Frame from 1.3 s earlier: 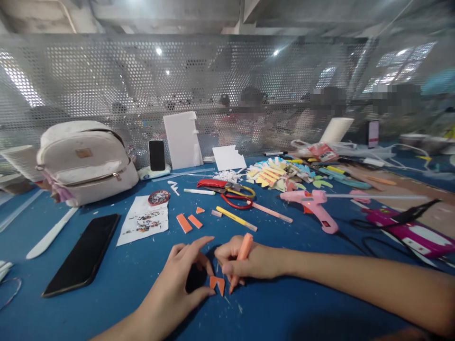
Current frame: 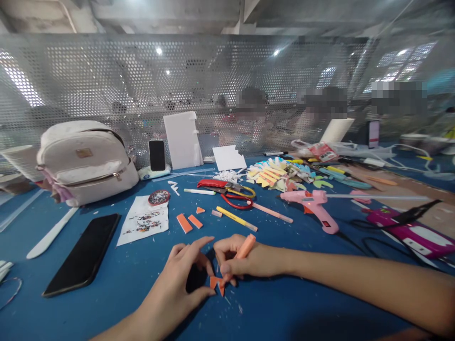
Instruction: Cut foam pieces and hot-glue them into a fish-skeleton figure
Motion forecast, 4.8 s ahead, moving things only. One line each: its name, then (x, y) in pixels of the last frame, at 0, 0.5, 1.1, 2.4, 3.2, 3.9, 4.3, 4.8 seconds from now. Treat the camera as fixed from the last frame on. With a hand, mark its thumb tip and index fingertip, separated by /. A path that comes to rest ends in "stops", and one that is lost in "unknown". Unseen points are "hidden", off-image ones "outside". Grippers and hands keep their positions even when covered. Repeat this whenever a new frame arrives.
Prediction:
orange marker pen: (238, 259) (238, 257) (236, 255) (240, 249) (243, 261) (238, 264) stops
V-notched orange foam piece: (218, 283) (218, 283) (218, 282) (214, 291) stops
left hand: (207, 284)/(213, 240) (208, 285)/(214, 240) (209, 284)/(214, 240) (205, 281)/(211, 233) (208, 295)/(211, 233) stops
right hand: (218, 275)/(230, 270) (216, 265)/(230, 267) (216, 261)/(229, 265) (220, 241)/(235, 265) (220, 274)/(230, 271) (214, 278)/(226, 277) stops

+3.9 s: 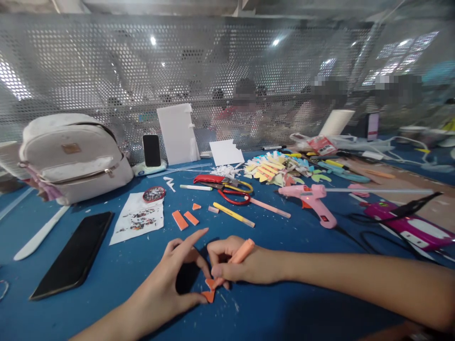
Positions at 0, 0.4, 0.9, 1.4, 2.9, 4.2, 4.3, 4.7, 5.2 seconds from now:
left hand: (204, 294)/(204, 231) (204, 295)/(204, 231) (205, 294)/(205, 232) (204, 293)/(206, 231) (202, 290)/(209, 232) (202, 294)/(210, 233) (199, 290)/(208, 232) (196, 280)/(204, 229) (196, 280)/(203, 229)
right hand: (209, 278)/(222, 275) (210, 279)/(224, 274) (210, 279)/(225, 276) (211, 278)/(226, 275) (211, 262)/(227, 269) (208, 262)/(227, 266) (209, 264)/(229, 267) (210, 267)/(227, 266) (211, 264)/(226, 270)

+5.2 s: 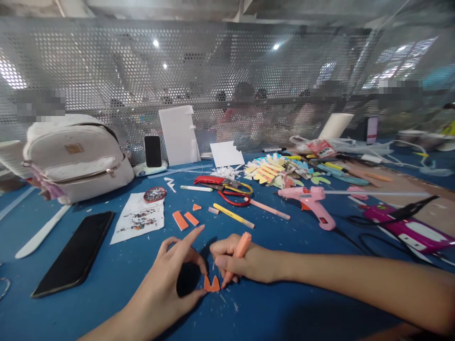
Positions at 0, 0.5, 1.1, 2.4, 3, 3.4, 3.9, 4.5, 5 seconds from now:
right hand: (211, 264)/(226, 270) (211, 262)/(224, 268) (210, 259)/(225, 265) (208, 254)/(223, 262) (209, 262)/(223, 265) (209, 269)/(224, 269) (210, 271)/(223, 269) (209, 264)/(224, 267) (210, 262)/(223, 265)

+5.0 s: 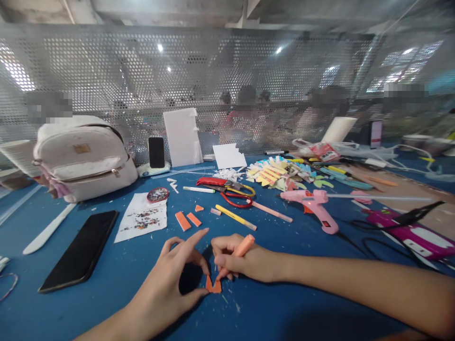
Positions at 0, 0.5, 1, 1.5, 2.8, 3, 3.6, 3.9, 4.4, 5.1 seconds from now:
orange marker pen: (236, 257) (237, 256) (237, 255) (236, 253) (253, 271) (252, 270) (252, 270) (251, 259) (248, 244) (243, 256)
V-notched orange foam piece: (214, 287) (214, 287) (214, 287) (214, 286) (208, 219) stops
orange foam triangle: (199, 208) (199, 208) (199, 208) (199, 208) (199, 208) (199, 208) (200, 209) (202, 207) (208, 274) (206, 274)
left hand: (200, 282)/(207, 234) (201, 281)/(208, 232) (201, 281)/(208, 232) (200, 282)/(209, 232) (202, 212)/(216, 184) (201, 210)/(216, 186) (204, 207)/(203, 193) (201, 205)/(208, 180) (201, 268)/(208, 226) (200, 269)/(204, 225)
right hand: (213, 262)/(226, 266) (212, 258)/(226, 266) (212, 254)/(226, 263) (212, 252)/(227, 262) (227, 283)/(239, 280) (226, 279)/(238, 279) (226, 283)/(239, 280) (226, 261)/(237, 268) (222, 237)/(234, 249) (222, 258)/(226, 262)

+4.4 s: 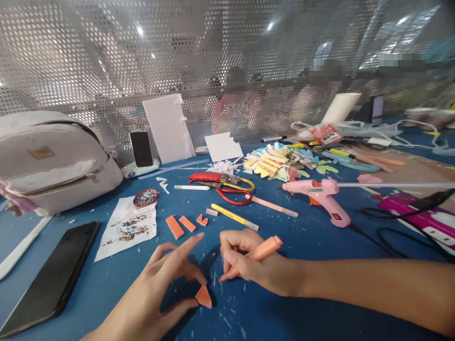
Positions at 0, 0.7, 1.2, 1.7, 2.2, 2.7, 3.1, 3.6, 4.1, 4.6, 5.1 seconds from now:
orange marker pen: (250, 259) (245, 272) (244, 280) (245, 285) (247, 292) (246, 289) (244, 272) (242, 285) (245, 295) (246, 300) (245, 292)
orange foam triangle: (204, 296) (203, 292) (203, 292) (202, 290) (202, 288) (202, 289) (199, 287) (201, 300) stops
left hand: (195, 290)/(200, 238) (194, 287)/(196, 234) (197, 287)/(197, 232) (199, 284)/(198, 230) (205, 289)/(198, 230) (201, 287)/(198, 231) (208, 292)/(196, 230) (195, 300)/(197, 236) (198, 299)/(200, 237) stops
right hand: (217, 254)/(234, 263) (219, 276)/(225, 281) (215, 284)/(221, 289) (216, 292)/(222, 297) (216, 305)/(225, 303) (216, 301)/(222, 302) (218, 279)/(228, 282) (216, 290)/(221, 289) (218, 300)/(223, 301) (217, 307)/(221, 305) (217, 300)/(224, 298)

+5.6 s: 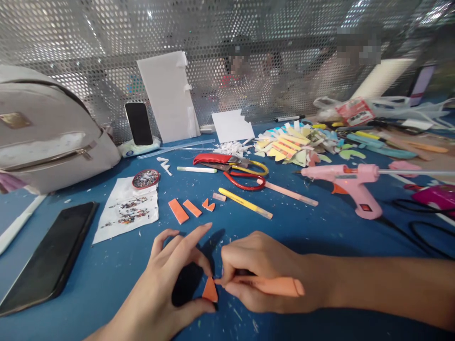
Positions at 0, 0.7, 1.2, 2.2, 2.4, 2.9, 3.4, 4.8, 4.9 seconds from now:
orange marker pen: (260, 284) (263, 294) (261, 293) (265, 293) (265, 294) (261, 286) (262, 291) (235, 253) (236, 253)
orange foam triangle: (210, 291) (211, 296) (211, 298) (209, 298) (210, 298) (210, 295) (211, 294) (199, 285) (199, 286)
left hand: (211, 291)/(210, 228) (216, 311)/(207, 230) (200, 294)/(207, 232) (200, 294)/(208, 234) (203, 296)/(208, 235) (201, 290)/(208, 234) (200, 287)/(209, 235) (189, 281)/(199, 241) (187, 280)/(199, 241)
right hand: (229, 291)/(237, 290) (234, 304)/(244, 299) (233, 317)/(242, 305) (231, 309)/(242, 298) (232, 312)/(243, 300) (230, 302)/(239, 296) (231, 309)/(241, 299) (242, 232)/(230, 233) (250, 239)/(234, 233)

